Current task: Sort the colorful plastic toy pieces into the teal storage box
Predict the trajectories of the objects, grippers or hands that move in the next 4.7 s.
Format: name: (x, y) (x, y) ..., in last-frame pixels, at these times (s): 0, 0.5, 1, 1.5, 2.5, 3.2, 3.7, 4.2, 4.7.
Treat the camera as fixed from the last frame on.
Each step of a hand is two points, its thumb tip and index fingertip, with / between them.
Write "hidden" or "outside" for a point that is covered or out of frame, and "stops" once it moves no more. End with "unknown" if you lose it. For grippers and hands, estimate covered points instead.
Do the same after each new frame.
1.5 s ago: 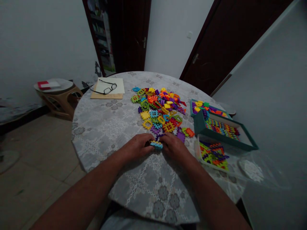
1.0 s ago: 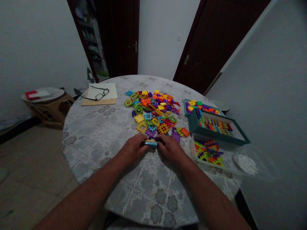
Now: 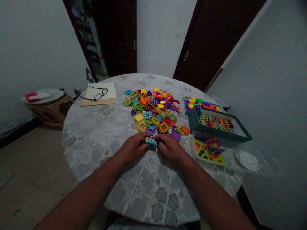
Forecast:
purple square toy piece: (176, 135) hidden hidden hidden (166, 136) (170, 129) (155, 137) hidden hidden
yellow lattice toy piece: (163, 127) (163, 127) (161, 131) (156, 142) hidden hidden hidden hidden hidden
left hand: (147, 145)/(151, 136) (151, 148)/(153, 143) (150, 148)/(153, 140) (150, 149)/(155, 140) (150, 149)/(155, 138) (150, 149)/(155, 139) (150, 148)/(154, 135) (150, 147)/(154, 133) (150, 146)/(154, 133)
right hand: (159, 144)/(152, 142) (167, 129)/(168, 124) (165, 134)/(165, 134) (166, 137)/(160, 136) (168, 140)/(165, 131) (175, 126)/(172, 130) (160, 137)/(157, 139) (153, 146)/(153, 138) (154, 147)/(156, 139)

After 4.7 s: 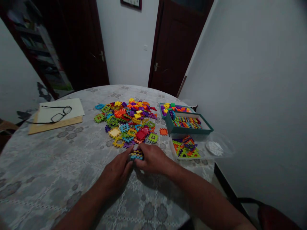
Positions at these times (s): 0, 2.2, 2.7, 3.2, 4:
stack of blue, yellow and purple toy pieces: (137, 154) (175, 116) stops
left hand: (131, 162)/(134, 147) (132, 165)/(135, 159) (132, 165)/(136, 160) (133, 164)/(136, 162) (131, 162)/(134, 153)
right hand: (135, 162)/(137, 152) (175, 112)/(177, 109) (176, 120)/(176, 122) (154, 139)/(153, 130) (141, 153)/(138, 151)

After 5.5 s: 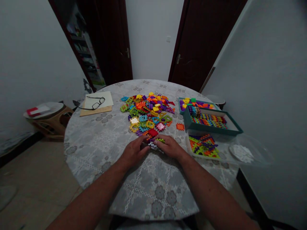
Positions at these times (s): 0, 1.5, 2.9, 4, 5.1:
left hand: (148, 147)/(149, 139) (149, 148)/(151, 146) (148, 148)/(150, 145) (147, 147)/(150, 136) (148, 152)/(152, 147)
right hand: (154, 141)/(151, 142) (161, 145)/(153, 139) (158, 139)/(153, 137) (158, 142)/(153, 142) (157, 143)/(151, 140)

